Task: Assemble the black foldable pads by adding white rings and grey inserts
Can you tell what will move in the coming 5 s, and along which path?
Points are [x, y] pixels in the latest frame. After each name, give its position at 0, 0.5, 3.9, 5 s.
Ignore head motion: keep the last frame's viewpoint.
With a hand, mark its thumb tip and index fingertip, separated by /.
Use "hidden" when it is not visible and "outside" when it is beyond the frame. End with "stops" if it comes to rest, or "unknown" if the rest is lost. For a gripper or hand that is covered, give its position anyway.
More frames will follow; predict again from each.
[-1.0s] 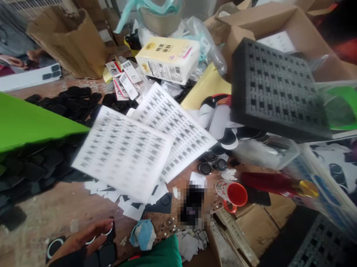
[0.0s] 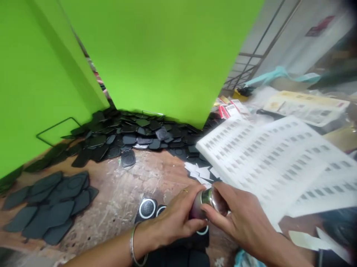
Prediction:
pink and silver thermos bottle: [199, 205] [179, 235] hidden [170, 266]
round steel thermos lid: [214, 200] [185, 264] outside [227, 253]
left hand: [206, 226]/[208, 190] outside/[181, 240] unknown
right hand: [203, 201]/[217, 205] outside/[176, 249] outside/[239, 260] outside

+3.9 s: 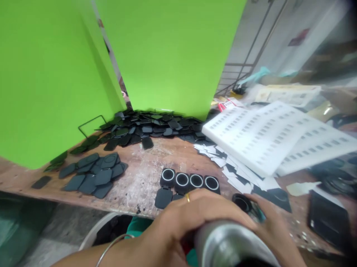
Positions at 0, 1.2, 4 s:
pink and silver thermos bottle: hidden [191, 205] outside
round steel thermos lid: [247, 206] [235, 202] [235, 202]
grey insert with embossed circle: hidden [186, 237] [85, 258]
right hand: [241, 209]/[244, 197] [243, 250]/[253, 215] [286, 196]/[286, 195]

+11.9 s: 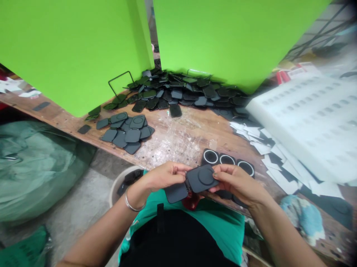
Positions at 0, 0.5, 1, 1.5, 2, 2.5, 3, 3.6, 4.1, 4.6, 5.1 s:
black foldable pad with white ring: [184, 188] [183, 188] [182, 188] [182, 189] [182, 190] [181, 190] [178, 198] [122, 125] [108, 120] stops
grey insert with embossed circle: [202, 178] [200, 178] [198, 178] [198, 178] [197, 179] [196, 177] [189, 180] [124, 120] [115, 117] stops
left hand: [192, 181]/[202, 175] [191, 182]/[201, 176] [190, 179]/[199, 176] [187, 180]/[198, 176] [186, 179]/[196, 175] [188, 179]/[196, 173] [188, 179]/[192, 178] [116, 118]/[115, 119] [179, 145]/[179, 143] [195, 156]/[195, 153] [191, 157]/[193, 155]
right hand: [211, 174]/[215, 179] [208, 174]/[215, 178] [206, 174]/[214, 180] [206, 173]/[214, 181] [205, 173]/[211, 179] [207, 173]/[220, 172] [191, 161]/[193, 176] [191, 174]/[194, 187] [203, 181]/[203, 190] [279, 171]/[272, 176] [252, 131]/[251, 138]

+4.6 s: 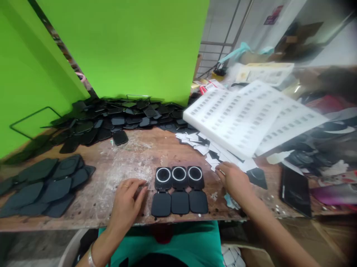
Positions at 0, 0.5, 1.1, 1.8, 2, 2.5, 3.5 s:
left hand: [145, 187]/[146, 182] [141, 189]/[144, 185] [138, 193]/[144, 188] [138, 192]/[143, 189] [139, 192]/[143, 189] [137, 191]/[142, 188] [114, 200]/[124, 191]
right hand: [217, 169]/[215, 174] [192, 141]/[195, 146] [183, 136]/[187, 137] [185, 141]/[187, 141] [184, 139]/[186, 142] [181, 135]/[181, 136] [133, 181]/[142, 166]

